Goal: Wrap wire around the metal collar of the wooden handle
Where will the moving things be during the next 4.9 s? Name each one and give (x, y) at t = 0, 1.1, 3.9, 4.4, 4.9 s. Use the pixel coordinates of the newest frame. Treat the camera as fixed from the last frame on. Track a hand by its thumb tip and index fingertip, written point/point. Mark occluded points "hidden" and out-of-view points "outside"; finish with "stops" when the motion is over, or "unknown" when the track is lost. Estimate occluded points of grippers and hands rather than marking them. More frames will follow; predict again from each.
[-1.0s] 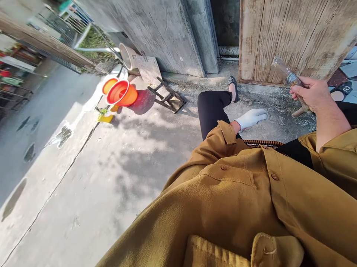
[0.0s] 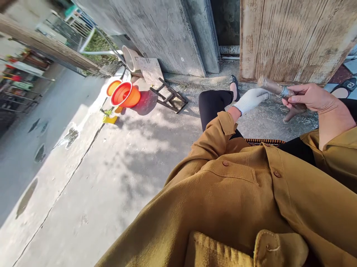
forked wooden handle with metal collar: (287, 93) (287, 91) (285, 104) (300, 80) (285, 98)
left hand: (268, 94)/(268, 99) (263, 99)/(264, 104) (268, 101)/(269, 103) (274, 103)/(272, 109) (270, 107)/(271, 111)
right hand: (283, 102)/(281, 100) (282, 99)/(277, 95) (280, 109)/(279, 106) (293, 86)/(296, 87) (282, 104)/(281, 100)

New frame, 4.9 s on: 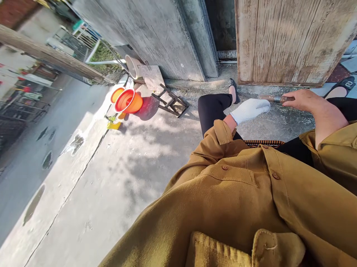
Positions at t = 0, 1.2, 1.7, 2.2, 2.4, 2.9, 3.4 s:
forked wooden handle with metal collar: (283, 99) (282, 105) (290, 86) (283, 98) (281, 116) (293, 83) (283, 106)
thin metal wire: hidden hidden (269, 98) (272, 97) (274, 96) (277, 94) hidden
left hand: (267, 108)/(269, 112) (261, 108)/(264, 112) (263, 108)/(264, 113) (267, 116)/(267, 121) (262, 108)/(263, 112) (265, 111)/(266, 116) (262, 109)/(263, 113)
right hand: (280, 105)/(280, 101) (280, 110)/(278, 106) (285, 96)/(285, 96) (280, 106)/(280, 102) (279, 121)/(276, 119) (286, 91)/(286, 90) (280, 111)/(277, 107)

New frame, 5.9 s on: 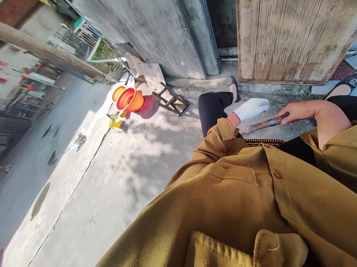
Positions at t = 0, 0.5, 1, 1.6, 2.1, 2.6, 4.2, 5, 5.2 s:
forked wooden handle with metal collar: (277, 120) (292, 84) (280, 114) (307, 72) (280, 115) (292, 85) (283, 104) (289, 86) (286, 99)
thin metal wire: hidden (279, 96) (281, 92) (284, 87) (281, 92) (277, 95) hidden hidden hidden
left hand: (267, 106)/(267, 111) (274, 111)/(270, 117) (267, 107)/(266, 112) (272, 106)/(266, 113) (261, 101)/(264, 104) (265, 108)/(264, 114) (264, 109)/(263, 114) (274, 114)/(268, 119) (269, 113)/(266, 118)
right hand: (279, 126)/(271, 126) (283, 89)/(288, 89) (278, 120)/(274, 119) (297, 77)/(300, 80) (279, 120)/(275, 118) (284, 95)/(286, 94) (279, 109)/(279, 104) (282, 88)/(284, 89) unknown

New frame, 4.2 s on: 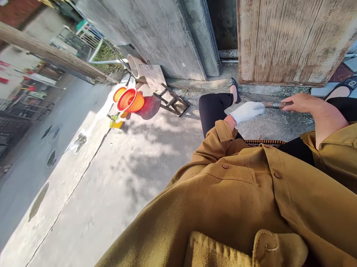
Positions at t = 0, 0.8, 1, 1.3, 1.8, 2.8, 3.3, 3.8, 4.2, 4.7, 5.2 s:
forked wooden handle with metal collar: (283, 105) (289, 87) (285, 101) (281, 118) (288, 86) (282, 106) (283, 101) (284, 97) (285, 93) (282, 101) (286, 95)
left hand: (264, 110)/(263, 115) (274, 115)/(268, 120) (269, 114)/(266, 119) (264, 112)/(263, 116) (273, 108)/(270, 116) (268, 108)/(262, 114) (268, 107)/(265, 113) (256, 104)/(256, 109) (264, 115)/(264, 120) (264, 109)/(263, 115) (264, 112)/(264, 118)
right hand: (279, 110)/(279, 106) (282, 90)/(284, 90) unknown

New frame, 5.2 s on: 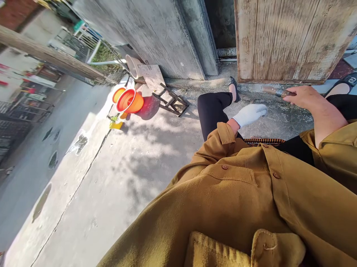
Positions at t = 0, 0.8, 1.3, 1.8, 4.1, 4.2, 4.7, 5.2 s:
forked wooden handle with metal collar: (286, 93) (291, 81) (279, 120) (282, 95) (278, 106) (281, 93) (283, 104) (278, 99)
right hand: (281, 101)/(283, 98) (284, 87)/(284, 86) (283, 125)/(273, 124) (278, 103)/(278, 98) (277, 111)/(269, 107) (276, 100)/(272, 96) (277, 107)/(278, 105) (277, 103)/(273, 97)

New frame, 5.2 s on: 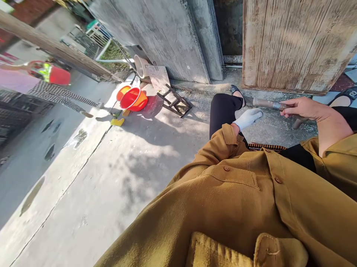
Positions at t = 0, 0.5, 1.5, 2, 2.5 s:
forked wooden handle with metal collar: (282, 107) (281, 115) (285, 112) (283, 114) (281, 117)
left hand: (264, 115)/(263, 119) (265, 123)/(265, 127) (268, 124)/(267, 129) (267, 116)/(263, 119) (267, 123)/(266, 127)
right hand: (280, 110)/(276, 104) (276, 119)/(276, 117) (279, 116)/(280, 115) unknown

